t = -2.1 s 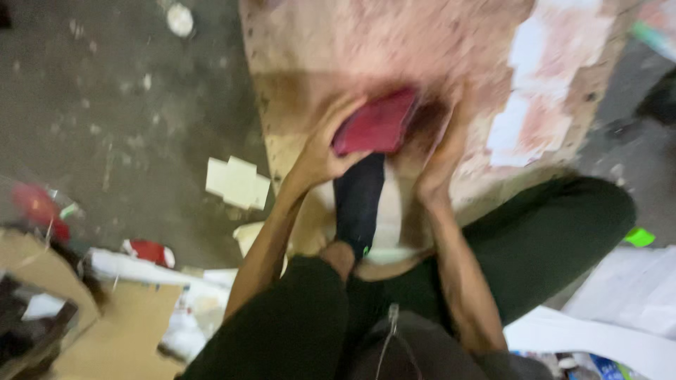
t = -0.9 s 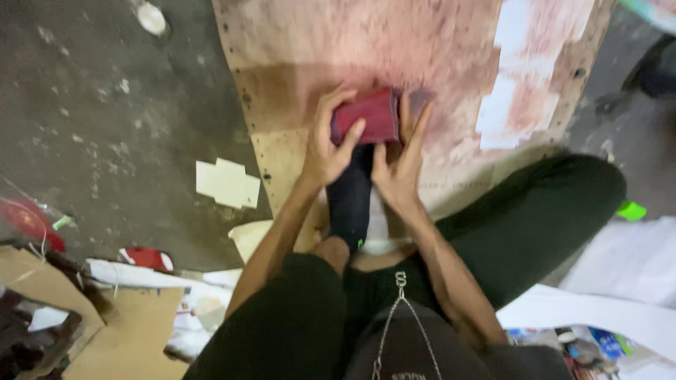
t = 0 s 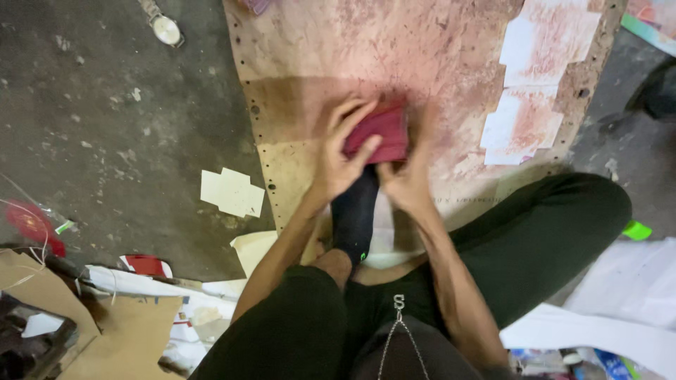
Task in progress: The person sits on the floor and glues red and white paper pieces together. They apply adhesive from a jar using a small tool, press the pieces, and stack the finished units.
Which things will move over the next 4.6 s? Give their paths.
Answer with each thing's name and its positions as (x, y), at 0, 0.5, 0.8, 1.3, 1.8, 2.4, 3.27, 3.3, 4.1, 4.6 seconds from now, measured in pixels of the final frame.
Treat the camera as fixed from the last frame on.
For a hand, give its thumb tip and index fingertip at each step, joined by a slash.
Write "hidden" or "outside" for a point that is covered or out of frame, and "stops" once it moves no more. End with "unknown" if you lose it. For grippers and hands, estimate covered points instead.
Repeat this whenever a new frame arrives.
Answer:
stack of red and white paper pieces: (378, 134) (378, 132) (376, 138) (381, 135) (373, 149) (378, 147) (389, 144) (386, 142) (379, 140) (405, 75)
left hand: (370, 136)/(365, 107) (364, 135)/(365, 123) (365, 140)/(360, 124) (370, 134)/(370, 123) (367, 146)/(365, 138) (367, 163)/(370, 137) (374, 153)/(380, 134) (373, 151)/(379, 130) (377, 140)/(384, 121) (360, 112)/(374, 78)
right hand: (384, 156)/(441, 103) (381, 170)/(376, 133) (382, 163)/(420, 117) (384, 163)/(418, 116) (384, 164)/(395, 128) (394, 164)/(402, 131) (387, 142)/(391, 121) (389, 143)/(392, 119) (395, 136)/(392, 105) (397, 107)/(411, 58)

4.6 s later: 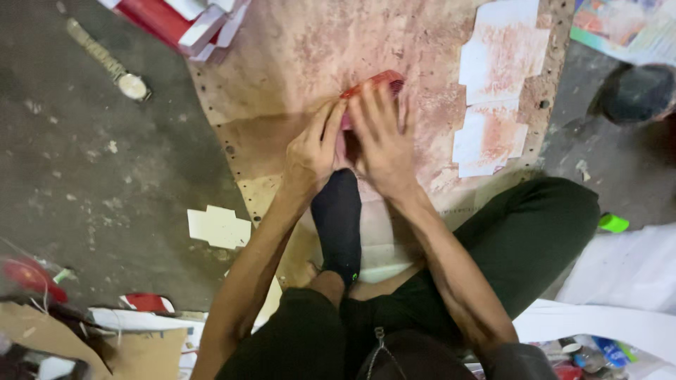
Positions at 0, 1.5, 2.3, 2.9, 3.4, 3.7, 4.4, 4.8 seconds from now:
stack of red and white paper pieces: (368, 95) (426, 76) (424, 88) (429, 87) (410, 78) (414, 84) (409, 73) (421, 85)
dark round pressing tool: (637, 94) (637, 94) (646, 108) outside outside (509, 74) (475, 70) (600, 71)
left hand: (330, 132)/(338, 100) (372, 103)/(403, 72) (398, 121)/(406, 90) (402, 117)/(411, 84) (378, 121)/(403, 84) (394, 120)/(383, 58) (402, 107)/(388, 54) (403, 106)/(392, 54)
right hand: (365, 125)/(368, 82) (379, 115)/(441, 73) (636, 76)/outside (650, 10)/outside outside (507, 80)/(548, 42) (468, 92)/(496, 57) (605, 65)/(621, 51)

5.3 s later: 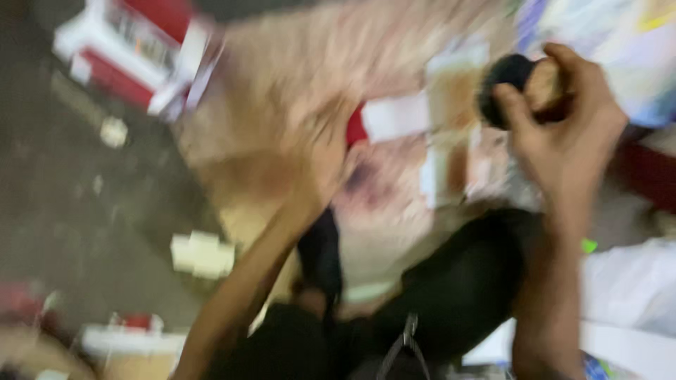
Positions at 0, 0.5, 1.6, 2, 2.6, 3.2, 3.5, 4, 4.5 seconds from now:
stack of red and white paper pieces: (380, 119) (359, 120) (359, 122) (365, 122) (360, 129) (364, 132) (381, 121) (385, 130) (407, 115)
stack of red and white paper pieces: hidden hidden hidden hidden hidden hidden hidden (350, 108) (282, 97)
dark round pressing tool: (518, 91) (381, 141) (385, 136) (458, 91) (450, 113) (415, 150) (539, 126) (550, 145) (550, 145)
left hand: (366, 141)/(346, 97) (354, 150)/(338, 102) (356, 148)/(339, 104) (352, 151)/(382, 128) (352, 152)/(383, 129) (361, 154)/(335, 111) (363, 154)/(357, 126) (315, 85)/(307, 56) (373, 131)/(380, 94)
right hand: (489, 96)/(522, 60) (372, 149)/(393, 119) (388, 156)/(403, 121) (452, 113)/(475, 76) (421, 104)/(440, 87) (391, 148)/(421, 127) (525, 136)/(539, 128) (348, 162)/(418, 82) (388, 154)/(410, 108)

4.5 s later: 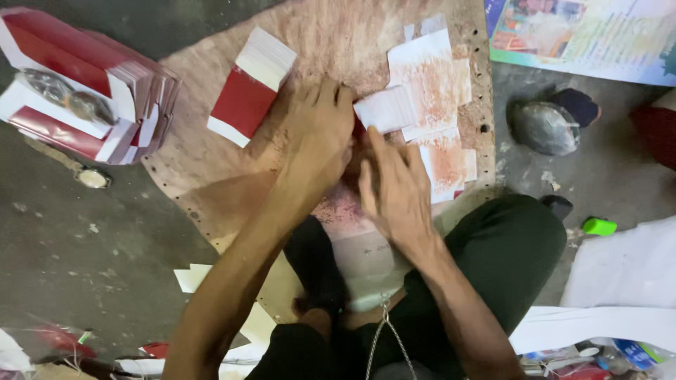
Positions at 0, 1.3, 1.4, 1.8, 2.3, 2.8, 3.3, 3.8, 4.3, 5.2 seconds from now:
stack of red and white paper pieces: (375, 112) (324, 211) (339, 208) (320, 199) (336, 211) (323, 209) (324, 204) (321, 202) stops
left hand: (345, 132)/(345, 92) (318, 231)/(315, 205) (318, 227)/(318, 200) (300, 207)/(313, 184) (323, 237)/(321, 209) (327, 237)/(320, 208) (327, 233)/(320, 204) (327, 231)/(318, 203) stops
right hand: (359, 157)/(372, 107) (338, 213)/(346, 213) (335, 209)/(344, 209) (368, 218)/(373, 219) (353, 185)/(361, 168) (345, 193)/(350, 174) (341, 191)/(347, 174) (338, 189)/(344, 176) stops

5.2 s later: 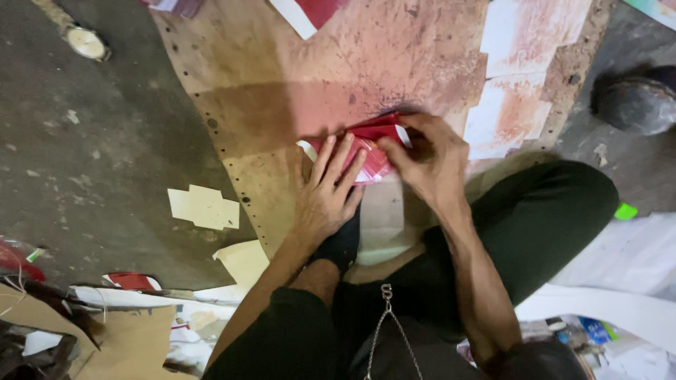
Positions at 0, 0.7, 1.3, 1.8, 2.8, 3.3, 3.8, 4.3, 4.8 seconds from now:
left hand: (362, 187)/(362, 152) (362, 185)/(360, 149) (360, 184)/(357, 148) (361, 184)/(359, 148) (360, 183)/(356, 148) (359, 177)/(354, 142) (355, 174)/(352, 142) (356, 176)/(351, 142) (347, 172)/(345, 141)
right hand: (389, 141)/(402, 127) (388, 140)/(399, 123) (382, 137)/(396, 120) (390, 139)/(403, 120) (381, 140)/(393, 122) (380, 132)/(392, 113) (377, 130)/(387, 109) (377, 134)/(388, 116) (373, 133)/(382, 116)

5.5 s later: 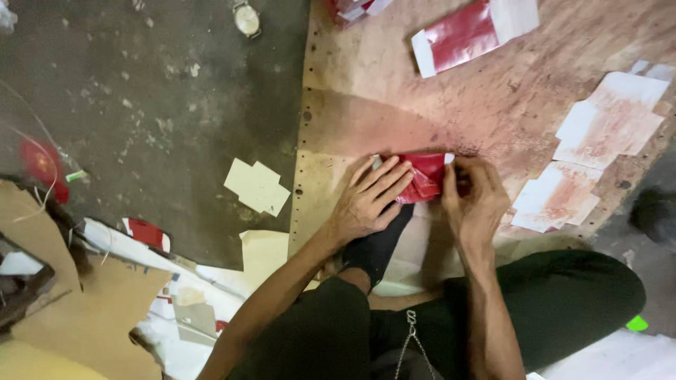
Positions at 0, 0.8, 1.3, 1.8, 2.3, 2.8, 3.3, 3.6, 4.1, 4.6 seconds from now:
stack of red and white paper pieces: (419, 176) (411, 173) (412, 164) (426, 165) (438, 171) (442, 177) (440, 168) (438, 185) (416, 179) (411, 173)
left hand: (401, 196)/(409, 168) (396, 189)/(406, 159) (394, 192)/(400, 166) (405, 193)/(413, 149) (416, 202)/(424, 180) (418, 208)/(422, 178) (418, 211)/(422, 175) (417, 212)/(421, 176) (403, 206)/(405, 177) (401, 200)/(401, 166)
right hand: (437, 170)/(452, 157) (425, 165)/(449, 149) (432, 159)/(446, 142) (448, 169)/(473, 142) (445, 164)/(457, 146) (448, 162)/(460, 147) (453, 166)/(474, 148) (455, 163)/(472, 149) (439, 174)/(452, 161) (430, 170)/(444, 155)

